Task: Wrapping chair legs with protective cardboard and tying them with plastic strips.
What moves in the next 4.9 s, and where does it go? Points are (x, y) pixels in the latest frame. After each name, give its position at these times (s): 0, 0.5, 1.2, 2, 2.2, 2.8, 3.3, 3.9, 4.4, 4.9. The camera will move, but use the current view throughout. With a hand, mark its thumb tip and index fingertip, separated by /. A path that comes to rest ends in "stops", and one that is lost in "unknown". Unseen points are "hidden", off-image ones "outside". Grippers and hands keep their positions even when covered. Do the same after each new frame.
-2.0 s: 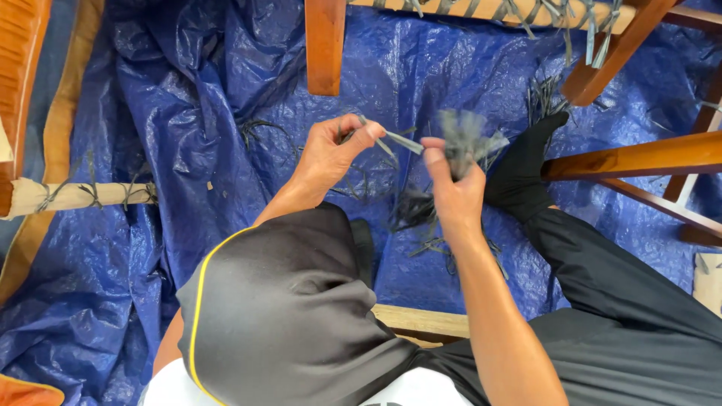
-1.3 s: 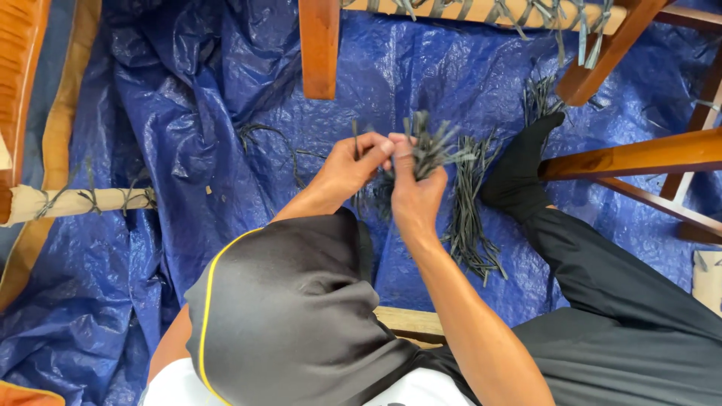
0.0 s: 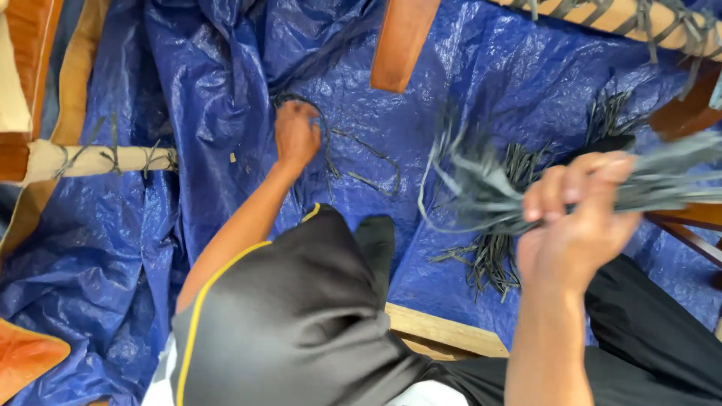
bundle of grey-green plastic strips: (553, 194) (452, 201) (523, 191) (495, 187) (493, 181) (550, 200) (510, 163) (503, 190) stops
single grey-green plastic strip: (307, 106) (337, 101) hidden hidden hidden hidden hidden hidden hidden hidden
left hand: (315, 129)/(317, 117) (339, 133)/(338, 119) (340, 156)/(344, 136) (386, 172)/(395, 161) (469, 198)/(487, 188) (541, 258)/(533, 259) (493, 211)/(471, 177) (502, 213)/(477, 185) (543, 312)/(542, 275) outside/(519, 390)
right hand: (637, 161)/(596, 183) (454, 171)/(443, 175) (571, 167)/(533, 166) (481, 182)/(472, 160) (484, 173)/(448, 179) (578, 131)/(569, 143) (522, 173)/(542, 165) (529, 173)/(550, 168) (579, 107)/(587, 89) (675, 240)/(685, 204)

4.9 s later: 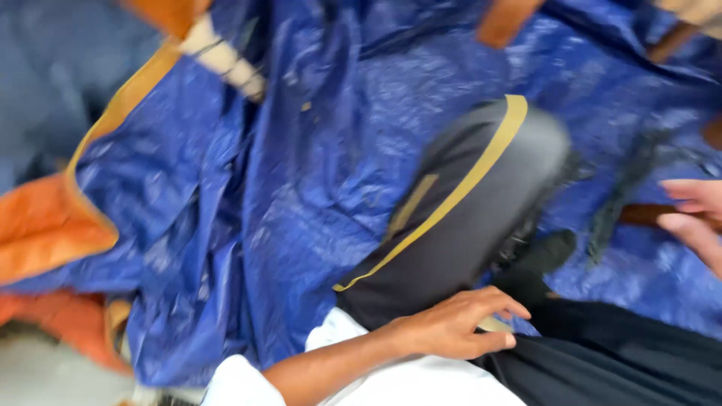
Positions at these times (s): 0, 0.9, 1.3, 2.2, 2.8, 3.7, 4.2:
left hand: (511, 344)/(525, 316) (341, 208)/(325, 198) (414, 164)/(422, 140) (518, 243)/(521, 219) (542, 264)/(553, 247) (526, 256)/(532, 241) (531, 260)/(540, 245)
right hand: (670, 215)/(679, 188) (615, 192)/(609, 180) (679, 186)/(673, 177) outside outside outside outside

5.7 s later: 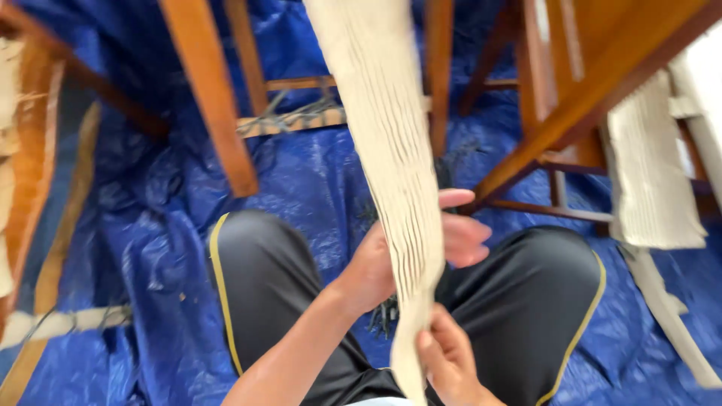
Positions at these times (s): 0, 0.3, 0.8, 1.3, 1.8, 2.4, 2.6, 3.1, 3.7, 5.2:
long cardboard strip: (389, 158) (314, 116) (188, 87) (193, 69) (195, 67) (200, 61) (200, 61) (200, 63) (192, 60) (224, 85)
left hand: (427, 236)/(459, 200) (302, 184)/(314, 168) (183, 79)/(162, 66) (217, 100)/(177, 63) (223, 97)/(172, 69) (234, 95)/(203, 89) (233, 98)/(201, 91) (230, 96)/(197, 90) (239, 97)/(198, 81) (249, 94)/(214, 87)
right hand: (434, 331)/(422, 315) (369, 272)/(350, 275) (240, 133)/(242, 140) (241, 129)/(249, 131) (255, 105)/(260, 102) outside outside outside (213, 85)/(191, 33) (381, 218)/(402, 208)

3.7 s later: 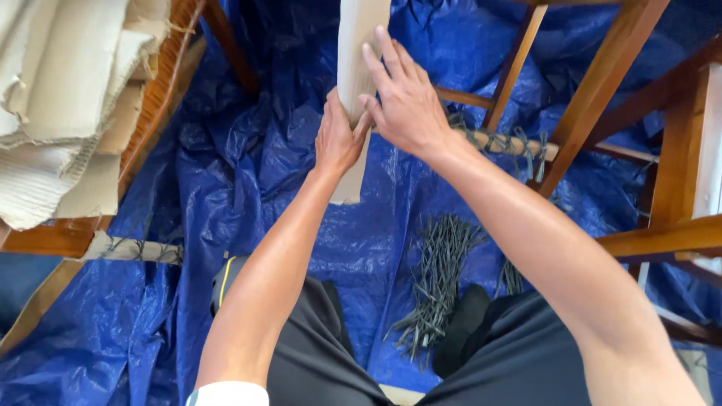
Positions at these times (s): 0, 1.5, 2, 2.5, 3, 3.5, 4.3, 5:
long cardboard strip: (359, 73) (361, 96) (360, 93) (357, 93) (359, 91) (352, 76) (358, 70) (351, 66)
single grey-green plastic strip: hidden hidden hidden hidden (437, 198) (401, 108) (349, 96) (318, 86)
left hand: (372, 113)/(338, 83) (379, 111)/(344, 90) (380, 110)/(344, 89) (377, 112)/(342, 89) (377, 111)/(341, 91) (366, 112)/(329, 90) (353, 105)/(339, 91) (317, 80)/(320, 87)
right hand: (364, 100)/(369, 46) (435, 258)/(459, 255) (440, 265)/(445, 266) (451, 259)/(449, 262) (445, 216)/(439, 216) (425, 77)/(422, 84) (348, 101)/(348, 94) (345, 108)/(386, 85)

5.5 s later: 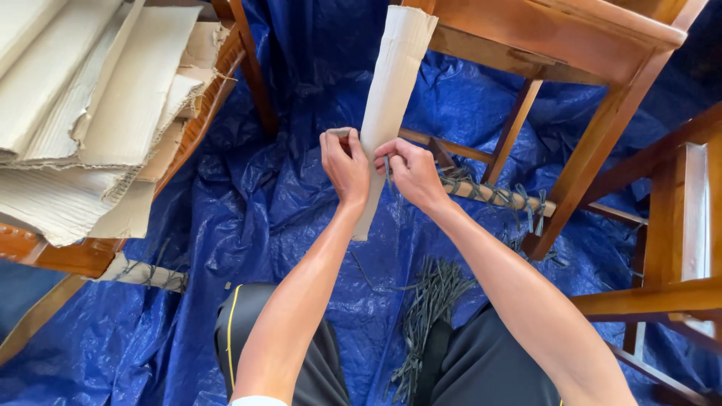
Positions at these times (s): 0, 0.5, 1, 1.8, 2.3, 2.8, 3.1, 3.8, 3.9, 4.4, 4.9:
single grey-green plastic strip: (378, 152) (369, 157) (372, 148) (371, 144) (371, 162) (371, 143) (368, 143) (364, 147) (365, 145) (365, 137) (371, 138)
left hand: (354, 131)/(349, 137) (362, 152)/(361, 150) (369, 154)/(365, 152) (364, 143)/(376, 135) (367, 137)/(358, 148) (356, 130)/(357, 133) (343, 122)/(347, 123) (331, 127)/(330, 128) (332, 130)/(333, 132) (366, 135)/(362, 130) (360, 143)/(361, 136)
right hand: (388, 156)/(380, 154) (384, 150)/(385, 145) (378, 151)/(377, 141) (375, 155)/(370, 146) (377, 159)/(377, 154) (386, 158)/(387, 152) (389, 160)/(391, 158) (390, 154)/(390, 152) (382, 147)/(382, 146) (365, 142)/(370, 141) (370, 137)/(372, 136)

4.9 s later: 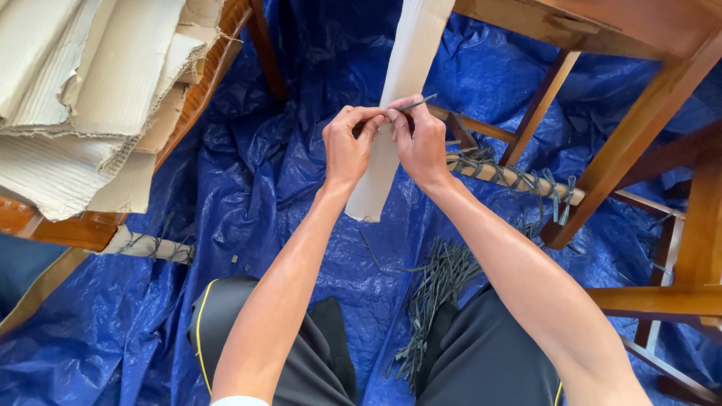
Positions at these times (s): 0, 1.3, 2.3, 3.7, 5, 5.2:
single grey-green plastic strip: (393, 113) (377, 115) (376, 114) (383, 122) (408, 103) (408, 103)
left hand: (380, 118)/(382, 110) (360, 123)/(338, 112) (381, 126)/(378, 124) (377, 128)/(371, 126) (427, 263)/(434, 253) (409, 264)/(412, 256)
right hand: (392, 111)/(393, 110) (394, 116)/(394, 114) (386, 115)/(386, 112) (395, 110)/(404, 114) (519, 209)/(525, 204) (541, 214)/(548, 208)

